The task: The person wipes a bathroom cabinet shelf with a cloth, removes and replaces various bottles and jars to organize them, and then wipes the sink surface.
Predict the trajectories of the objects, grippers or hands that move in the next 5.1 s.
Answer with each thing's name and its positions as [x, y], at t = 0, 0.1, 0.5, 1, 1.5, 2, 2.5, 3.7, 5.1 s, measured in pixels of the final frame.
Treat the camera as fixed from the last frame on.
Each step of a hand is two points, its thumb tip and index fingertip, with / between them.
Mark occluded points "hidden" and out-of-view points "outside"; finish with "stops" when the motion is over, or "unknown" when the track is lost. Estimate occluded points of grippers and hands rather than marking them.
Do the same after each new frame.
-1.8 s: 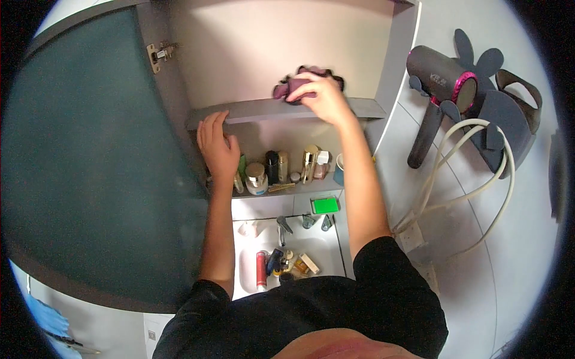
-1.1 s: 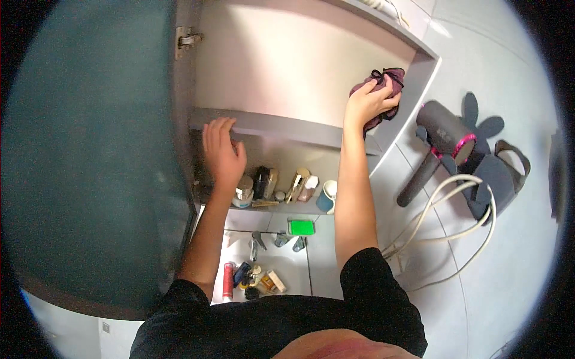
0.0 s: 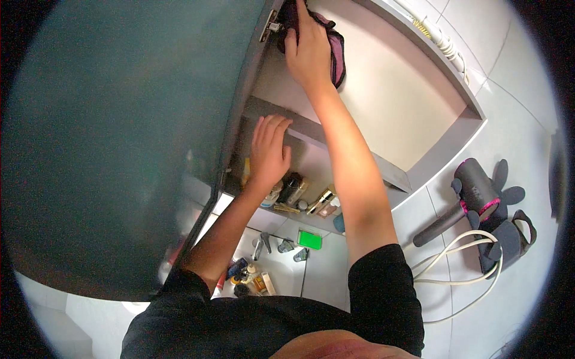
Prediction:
purple cloth with black trim: [316, 43] [314, 47] [282, 71] [298, 100] [410, 162] [418, 154] [447, 114] [406, 89] [320, 124]
left hand: [284, 145]/[288, 120] [284, 146]/[288, 121] [258, 157]/[261, 141] [305, 159]/[311, 149] [318, 159]/[324, 134] [309, 161]/[318, 134] [311, 165]/[319, 136] [306, 165]/[321, 136] [276, 232]/[286, 229]
right hand: [294, 27]/outside [290, 32]/[301, 1] [265, 67]/[294, 39] [296, 111]/[287, 97] [404, 175]/[407, 158] [405, 162]/[412, 152] [453, 112]/[465, 106] [409, 80]/[420, 77] [301, 130]/[303, 112]

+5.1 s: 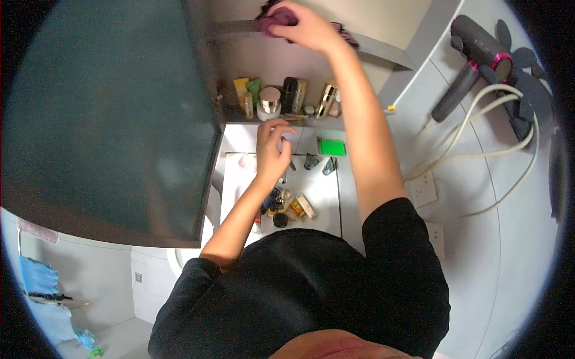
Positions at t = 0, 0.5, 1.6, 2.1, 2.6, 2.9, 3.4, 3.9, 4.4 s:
purple cloth with black trim: [286, 21] [388, 64] [336, 232] stops
red spray can: [258, 218] [258, 218] [256, 206] [252, 203] [263, 193] [288, 167] [399, 56] [406, 8] [411, 15]
left hand: [284, 141]/[292, 134] [297, 160]/[306, 155] [264, 232]/[262, 224] [252, 220]/[243, 211] [270, 195]/[253, 178] [293, 170]/[277, 148] [324, 171]/[330, 156] [326, 187]/[331, 184] [322, 185]/[328, 183]
right hand: [269, 32]/[267, 18] [386, 45]/[398, 42] [320, 230]/[324, 220] [310, 232]/[308, 227] [270, 222]/[270, 196] [283, 206]/[290, 185] [372, 104]/[398, 95] [392, 48]/[417, 43] [395, 50]/[419, 43]

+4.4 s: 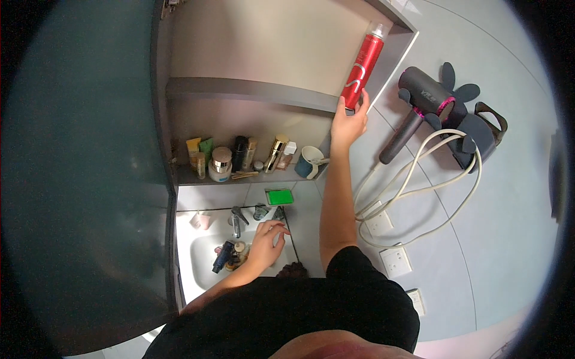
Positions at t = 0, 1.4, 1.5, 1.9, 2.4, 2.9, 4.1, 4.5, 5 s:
red spray can: [362, 67] [361, 80] stops
round black jar: [241, 272] [241, 272] [241, 272] [241, 272] [239, 273] [251, 277] [330, 130] [317, 90] [302, 87]
amber bottle with black pump cap: [233, 259] [233, 259] [233, 259] [233, 259] [230, 260] [233, 257] [260, 133] [278, 72] [281, 68]
left hand: [282, 236]/[287, 233] [250, 250]/[251, 248] [247, 253]/[246, 252] [231, 284]/[229, 284] [232, 278]/[226, 265] [228, 270]/[230, 269] [268, 126]/[254, 101] [290, 64]/[285, 43] [292, 70]/[287, 46]
right hand: [342, 99]/[364, 91] [287, 203]/[282, 201] [278, 217]/[272, 217] [252, 279]/[248, 272] [243, 285]/[238, 273] [250, 288]/[250, 277] [311, 137]/[335, 126] [307, 95]/[325, 85] [294, 100]/[326, 79]

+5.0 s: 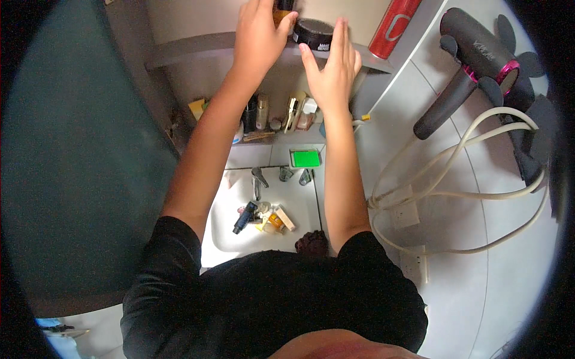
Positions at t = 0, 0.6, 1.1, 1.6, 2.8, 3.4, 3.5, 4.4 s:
dark blue bottle: [245, 217] [245, 217] [246, 219] [251, 219] [279, 196] [399, 31] [384, 21] [372, 25]
left hand: [294, 13]/outside [245, 213]/[240, 204] [243, 242]/[245, 229] [251, 237]/[240, 227] [277, 210]/[273, 192] [297, 146]/[303, 135] [298, 145]/[304, 135] [282, 137]/[287, 129]
right hand: [304, 50]/[343, 23] [262, 222]/[258, 221] [271, 251]/[268, 251] [272, 244]/[270, 243] [286, 203]/[296, 189] [369, 47]/[407, 45] [362, 39]/[397, 35] [354, 53]/[375, 42]

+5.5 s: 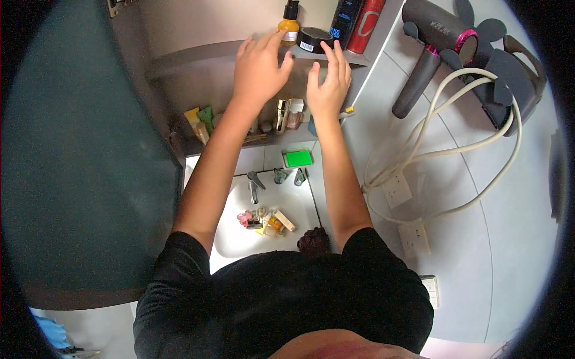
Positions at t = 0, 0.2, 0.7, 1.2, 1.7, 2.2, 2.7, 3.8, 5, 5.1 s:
amber bottle with black pump cap: [288, 26] [263, 26] stops
beige foundation bottle with metallic cap: [271, 231] [271, 231] [271, 231] [272, 234] [267, 246] [260, 256] [253, 236] [254, 44] [252, 20] [250, 21]
orange jar with pale lid: [276, 223] [276, 223] [276, 223] [276, 223] [276, 223] [273, 224] [269, 229] [333, 19] [285, 27] [285, 29]
left hand: [288, 54]/[282, 32] [277, 63]/[279, 48] [243, 228]/[243, 224] [245, 253]/[247, 253] [259, 253]/[260, 244] [255, 259]/[255, 255] [255, 239]/[251, 237] [269, 56]/[253, 44] [263, 28]/[247, 18] [262, 29]/[246, 19]
right hand: [315, 66]/[323, 45] [314, 81]/[320, 61] [275, 221]/[271, 219] [276, 246]/[269, 236] [272, 249]/[269, 240] [271, 237]/[272, 228] [266, 240]/[266, 229] [322, 24]/[352, 15] [279, 33]/[296, 16] [281, 35]/[297, 19]

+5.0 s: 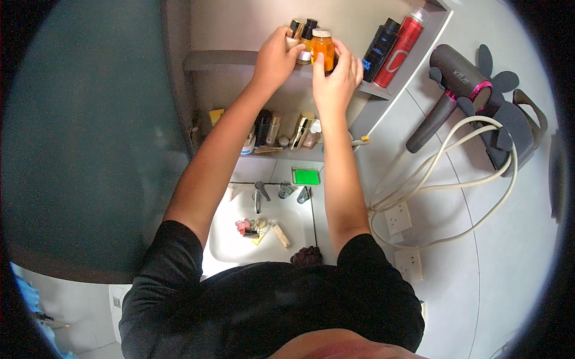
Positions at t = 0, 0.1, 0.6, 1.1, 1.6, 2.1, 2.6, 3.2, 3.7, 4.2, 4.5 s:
slim beige box: [281, 236] [281, 236] [281, 236] [281, 236] [281, 236] [279, 237] [271, 254] [231, 261] [242, 205] [250, 40] [262, 36]
small yellow tube: [260, 237] [260, 237] [260, 237] [260, 237] [260, 237] [260, 237] [260, 237] [261, 245] [268, 248] [248, 209] [253, 214]
left hand: [302, 47]/[289, 34] [300, 47]/[288, 34] [296, 48]/[282, 33] [287, 54]/[271, 32] [246, 208]/[245, 219] [246, 263]/[247, 263] [261, 253]/[266, 239] [240, 256]/[232, 257] [244, 201]/[242, 192] [247, 32]/[223, 15] [263, 25]/[248, 11]
right hand: [317, 55]/[335, 42] [318, 57]/[336, 45] [315, 67]/[333, 53] [315, 109]/[318, 96] [292, 210]/[290, 207] [281, 249]/[286, 238] [273, 254]/[268, 253] [270, 244]/[268, 241] [273, 258]/[275, 250] [252, 223]/[249, 214] [255, 229]/[253, 217]

